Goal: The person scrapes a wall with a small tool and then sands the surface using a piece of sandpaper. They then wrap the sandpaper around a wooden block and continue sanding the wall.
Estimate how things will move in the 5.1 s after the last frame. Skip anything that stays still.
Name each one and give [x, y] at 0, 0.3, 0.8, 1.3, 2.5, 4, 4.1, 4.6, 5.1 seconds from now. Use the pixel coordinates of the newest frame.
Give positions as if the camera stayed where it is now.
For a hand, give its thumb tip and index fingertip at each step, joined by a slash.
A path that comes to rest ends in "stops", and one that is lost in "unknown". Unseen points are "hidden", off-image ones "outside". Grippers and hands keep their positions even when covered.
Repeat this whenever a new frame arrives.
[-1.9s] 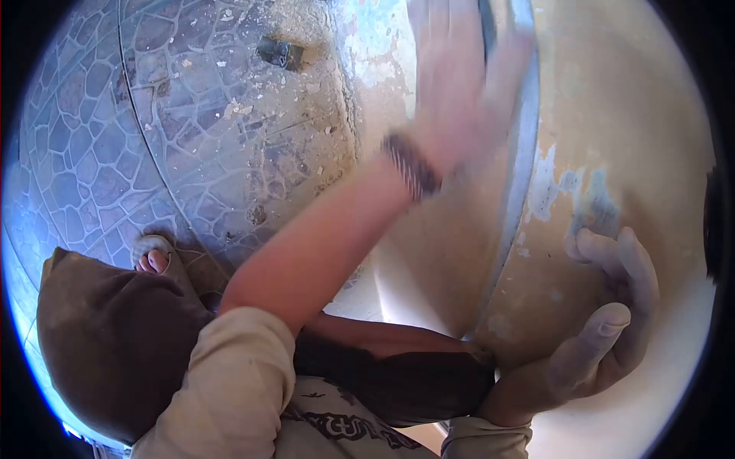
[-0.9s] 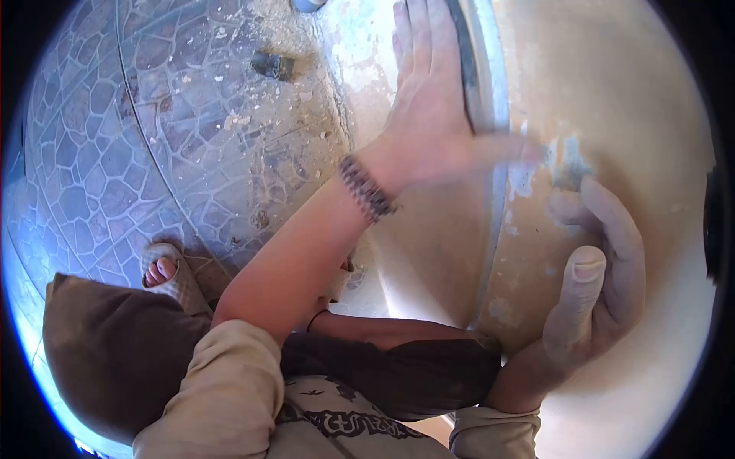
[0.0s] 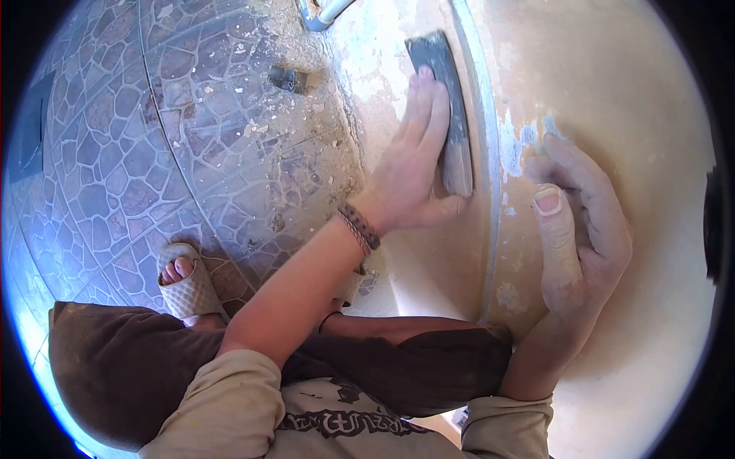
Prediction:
dark grey sandpaper piece: [441, 83] [443, 104] [440, 64] [447, 74] [467, 183] [361, 80] [386, 101] [423, 153] [427, 147]
wooden block: [455, 155] [461, 179] hidden hidden hidden [402, 119] hidden hidden hidden
left hand: [466, 188]/[439, 82] [474, 206]/[450, 120] [454, 93]/[425, 42] [484, 99]/[426, 40] [498, 214]/[455, 144] [387, 77]/[353, 75] [413, 99]/[362, 89] [452, 147]/[390, 112] [453, 135]/[393, 110]
right hand: [549, 188]/[554, 142] [542, 190]/[549, 143] [513, 194]/[526, 151] [520, 197]/[537, 155] [584, 193]/[576, 150] [535, 191]/[546, 150] [543, 195]/[546, 146] [530, 198]/[543, 150] [525, 192]/[524, 153]

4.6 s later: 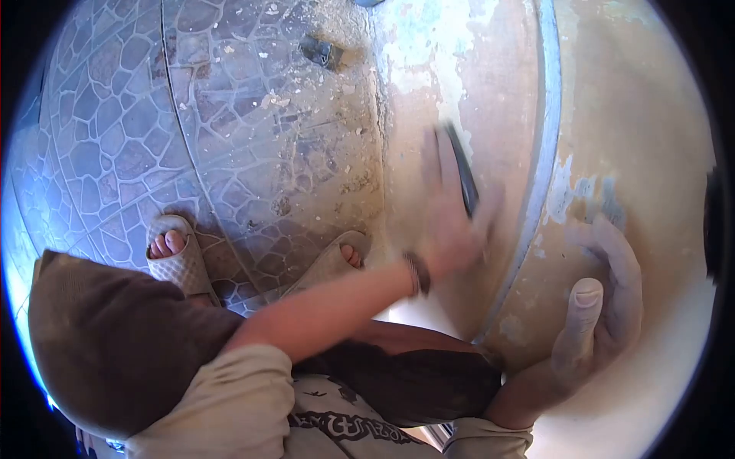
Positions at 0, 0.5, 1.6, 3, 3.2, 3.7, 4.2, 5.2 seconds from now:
dark grey sandpaper piece: [463, 170] [468, 165] [407, 62] outside outside hidden hidden outside
wooden block: hidden hidden [435, 129] [332, 114] [356, 177] [428, 230] [262, 52] [364, 120]
left hand: [496, 172]/[436, 115] [500, 160]/[438, 114] [443, 78]/[394, 51] outside unknown
right hand: [585, 276]/[601, 220] [582, 267]/[582, 215] [544, 273]/[569, 219] [550, 172]/[503, 84] [557, 82]/[478, 43] outside/[600, 33] outside [597, 231]/[688, 208]

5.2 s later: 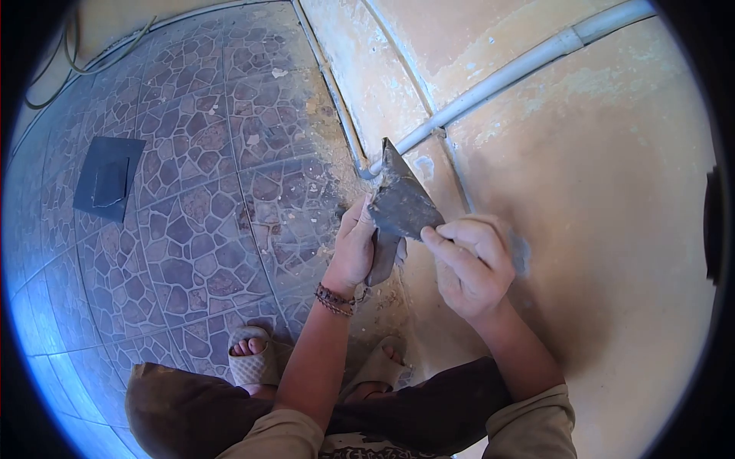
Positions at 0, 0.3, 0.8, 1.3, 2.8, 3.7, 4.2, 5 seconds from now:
dark grey sandpaper piece: [402, 201] [375, 208] [361, 219] [441, 180] [424, 197] [406, 182] [406, 189] [373, 198]
wooden block: [385, 247] [383, 243] [380, 236] [377, 229] [380, 205] [356, 202] [360, 206] [348, 210]
left hand: [373, 201]/[395, 199] [360, 216]/[367, 203] [359, 208]/[381, 176] [397, 215]/[398, 208] [394, 193]/[388, 178] [331, 174]/[354, 167] [321, 167]/[351, 161] [319, 175]/[327, 176]
right hand: [438, 247]/[429, 232] [386, 286]/[379, 268] [370, 305]/[360, 288] [489, 196]/[502, 178] [415, 215]/[411, 201] [404, 232]/[403, 210] [401, 249]/[407, 212] [380, 262]/[379, 217]

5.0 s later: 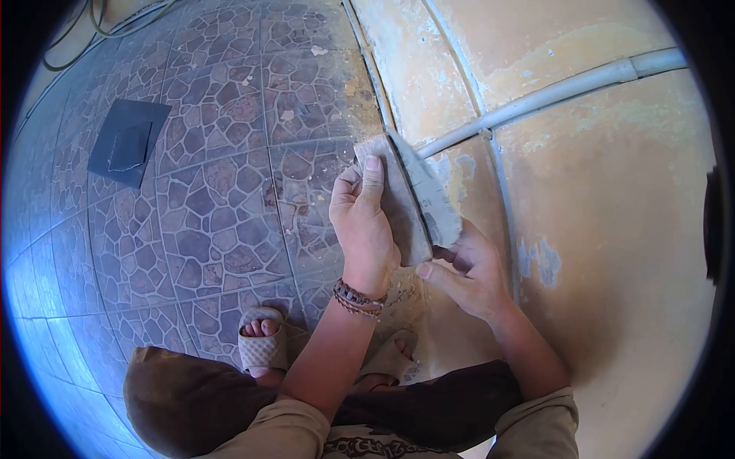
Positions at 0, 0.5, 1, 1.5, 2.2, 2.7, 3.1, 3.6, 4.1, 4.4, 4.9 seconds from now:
dark grey sandpaper piece: [425, 193] [442, 189] [443, 179] [457, 155] [464, 162] [466, 170] [484, 184] [491, 191] [488, 184] [487, 184] [481, 191]
wooden block: [396, 201] [403, 196] [408, 196] [429, 185] [444, 188] [446, 201] [463, 214] [471, 222] [465, 211] [465, 210] [464, 222]
left hand: [370, 161]/[377, 163] [386, 158]/[365, 133] [401, 161]/[368, 134] [415, 152]/[388, 126] [418, 169]/[417, 149] [392, 166]/[422, 162] [403, 180]/[436, 180] [412, 188]/[444, 175] [429, 198]/[441, 174] [431, 192]/[441, 173] [432, 213]/[435, 184]
right hand: [426, 260]/[428, 212] [443, 250]/[439, 223] [454, 238]/[445, 218] [486, 217]/[471, 199] [505, 203]/[489, 191] [511, 209]/[496, 196] [524, 221]/[510, 203] [525, 238]/[518, 205] [517, 237]/[510, 207] [516, 238]/[509, 207] [530, 242]/[512, 220]

